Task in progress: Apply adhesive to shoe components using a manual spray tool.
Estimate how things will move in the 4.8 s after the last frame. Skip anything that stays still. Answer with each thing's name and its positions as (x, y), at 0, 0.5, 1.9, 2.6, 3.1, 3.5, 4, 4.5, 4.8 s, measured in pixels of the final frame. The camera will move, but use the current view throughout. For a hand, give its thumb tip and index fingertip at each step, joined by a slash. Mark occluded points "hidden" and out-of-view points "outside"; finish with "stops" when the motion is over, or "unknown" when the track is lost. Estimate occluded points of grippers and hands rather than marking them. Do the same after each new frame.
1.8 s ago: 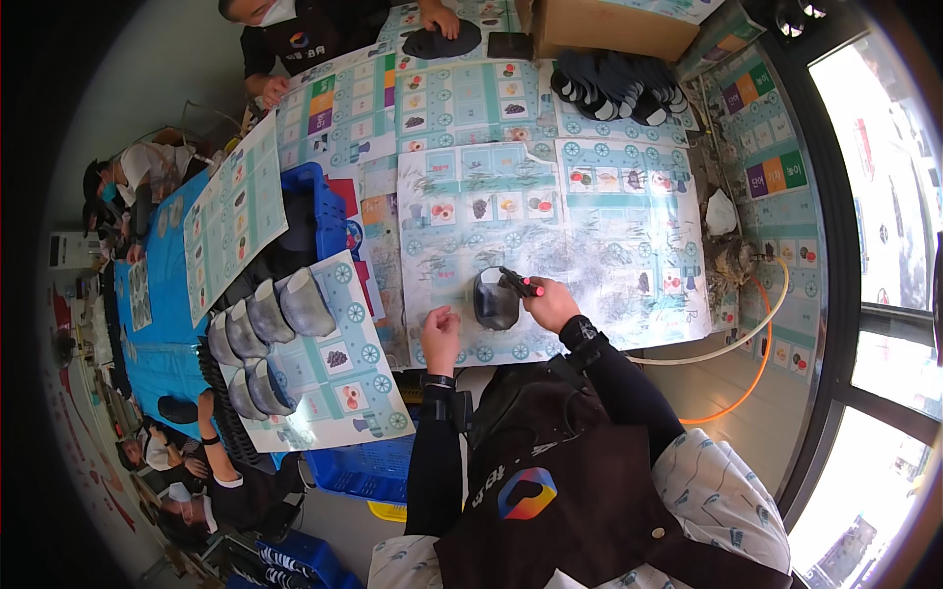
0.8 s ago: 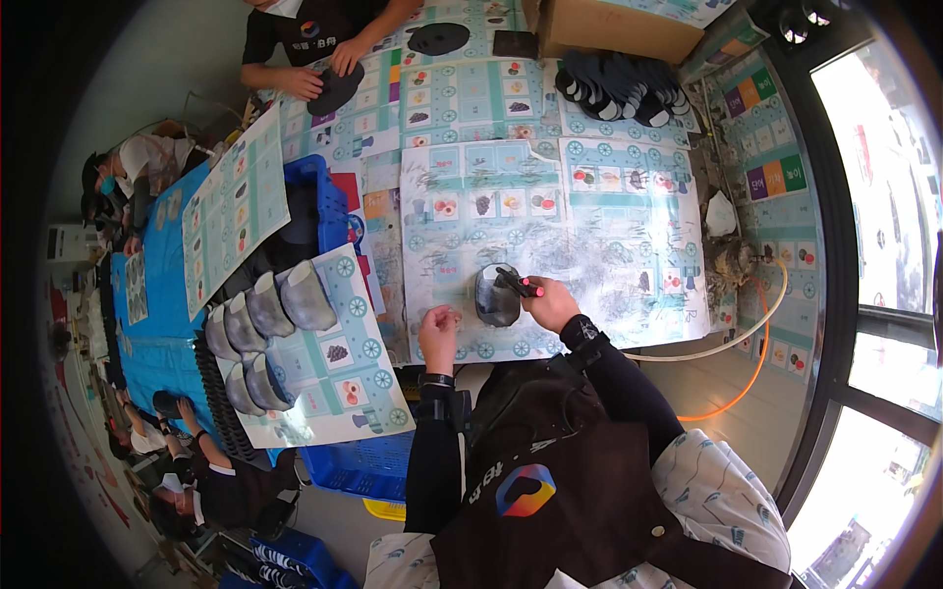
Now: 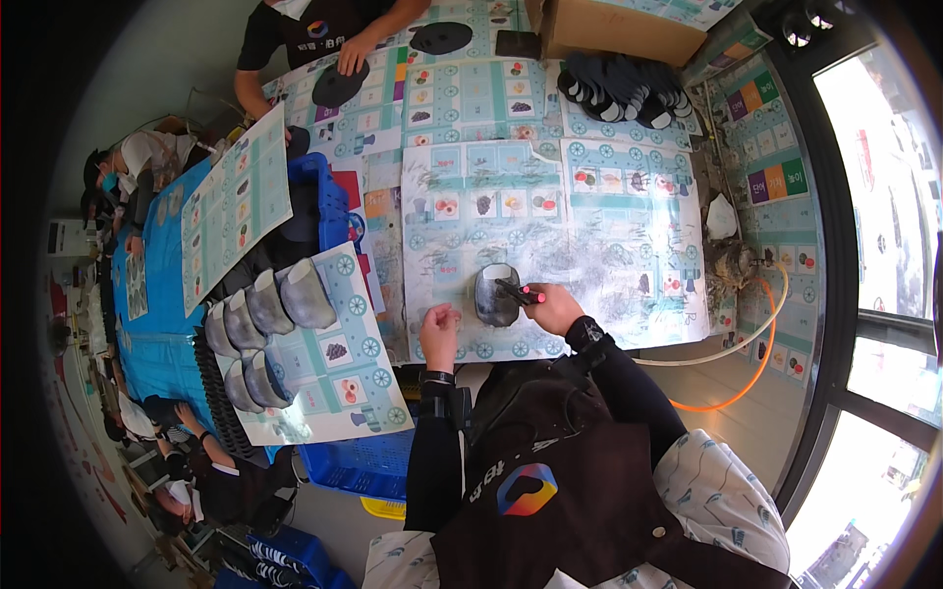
black spray gun with red knob: (519, 293) (518, 314) (519, 292) (535, 280) (548, 300) (620, 313) (689, 303) (681, 304) (661, 314)
curved gray shoe heel piece: (497, 294) (497, 294) (497, 294) (508, 295) (506, 296) (500, 297) (368, 366) (302, 378) (291, 382)
left hand: (449, 310)/(448, 304) (451, 311)/(450, 303) (456, 300)/(454, 295) (486, 291)/(482, 294) (493, 292)/(485, 296) (486, 290)/(478, 294) (346, 376)/(338, 374) (274, 386)/(273, 380) (302, 340)/(293, 325)
right hand: (526, 301)/(522, 295) (529, 317)/(526, 317) (525, 302)/(524, 293) (543, 289)/(541, 283) (557, 307)/(556, 300) (624, 333)/(626, 320) (687, 314)/(689, 299) (675, 316)/(678, 307) (664, 331)/(666, 323)

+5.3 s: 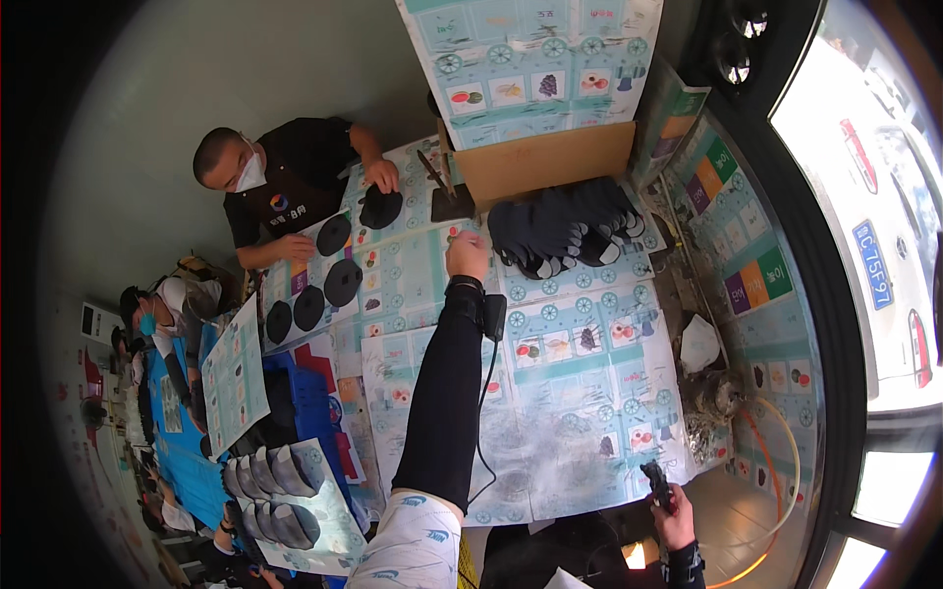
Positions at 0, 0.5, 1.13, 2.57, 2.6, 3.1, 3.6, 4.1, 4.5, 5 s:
black spray gun with red knob: (659, 484) (676, 489) (648, 466) (585, 495) (582, 496) (570, 504) (532, 496) (500, 478) (501, 468) (506, 472)
curved black shoe heel piece: hidden (493, 220) (487, 488) (462, 496) (463, 492) (511, 454) (488, 464) stops
left hand: (480, 236)/(476, 235) (484, 206)/(474, 215) (467, 482)/(460, 484) (451, 499)/(443, 494) (451, 493)/(444, 489) (491, 452)/(493, 450) (474, 463)/(467, 455) (474, 467)/(469, 459) stops
right hand: (653, 507)/(657, 492) (670, 508)/(673, 497) (650, 487)/(641, 474) (596, 515)/(586, 503) (594, 515)/(584, 503) (575, 518)/(566, 506) (535, 511)/(542, 503) (509, 485)/(509, 477) (509, 477)/(510, 471) (515, 478)/(515, 472)

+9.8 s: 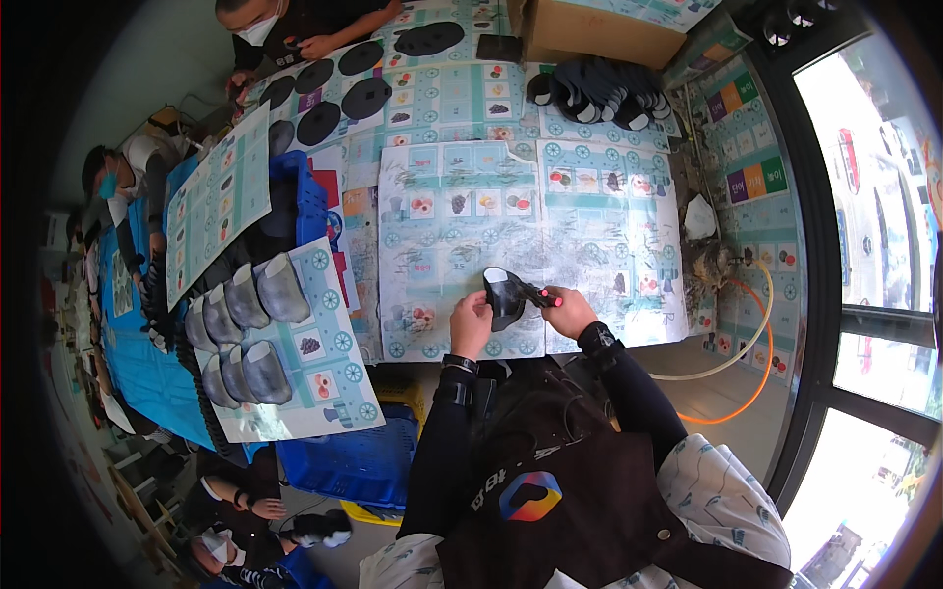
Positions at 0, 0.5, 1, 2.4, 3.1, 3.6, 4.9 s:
black spray gun with red knob: (538, 296) (541, 301) (541, 289) (540, 292) (534, 301) (519, 303) (549, 279)
right hand: (545, 304)/(542, 295) (550, 305)/(548, 298) (550, 297)/(547, 292) (546, 300)/(543, 291) (542, 308)/(538, 297) (533, 308)/(529, 298) (565, 298)/(552, 289)

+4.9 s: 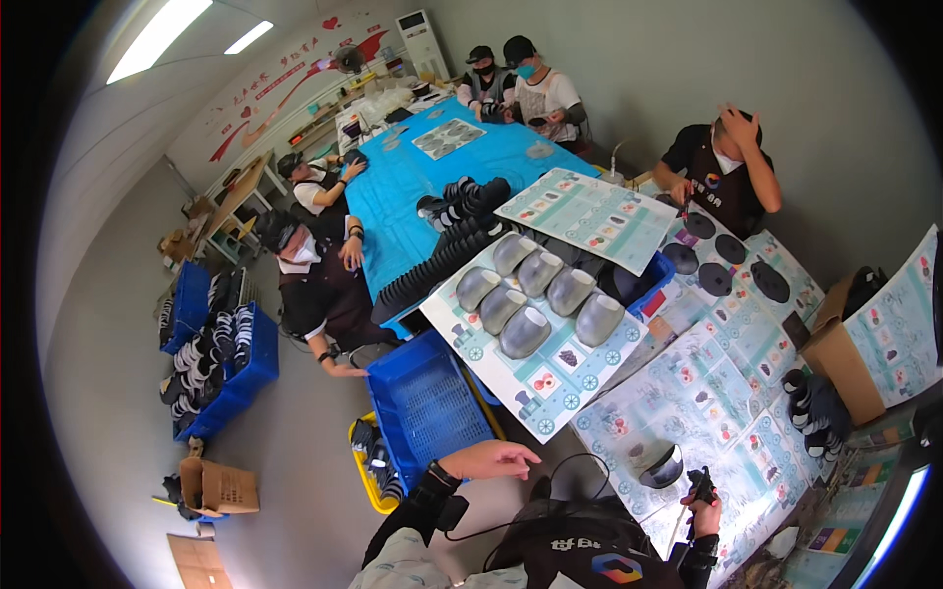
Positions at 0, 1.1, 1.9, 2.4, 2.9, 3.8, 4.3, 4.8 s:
black spray gun with red knob: (701, 486) (690, 485) (692, 498) (694, 488) (674, 480) (680, 511) (676, 523) (683, 519)
left hand: (528, 470)/(540, 461) (466, 509)/(473, 496) (385, 244)/(363, 224) (291, 399)/(295, 393) (449, 482)/(450, 470) (537, 477)/(539, 455) (593, 483)/(600, 461) (627, 479)/(626, 469)
right hand: (696, 504)/(695, 493) (682, 501)/(682, 491) (682, 511)/(685, 500) (693, 501)/(693, 489) (666, 497)/(667, 486) (669, 525)/(671, 516) (668, 538)/(671, 525) (673, 528)/(677, 522)

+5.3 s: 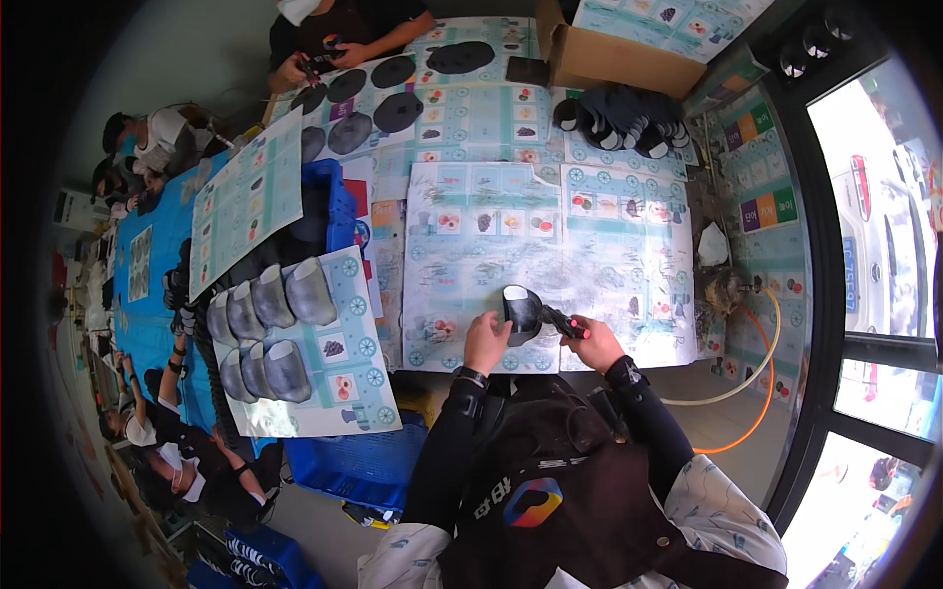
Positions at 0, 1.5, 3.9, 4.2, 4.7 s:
black spray gun with red knob: (564, 322) (551, 286) (550, 312) stops
curved black shoe heel piece: (520, 315) outside (515, 318) stops
left hand: (505, 322)/(491, 311) outside (500, 320)/(493, 312) stops
right hand: (563, 338)/(566, 328) (560, 306)/(554, 294) (556, 321)/(553, 316) stops

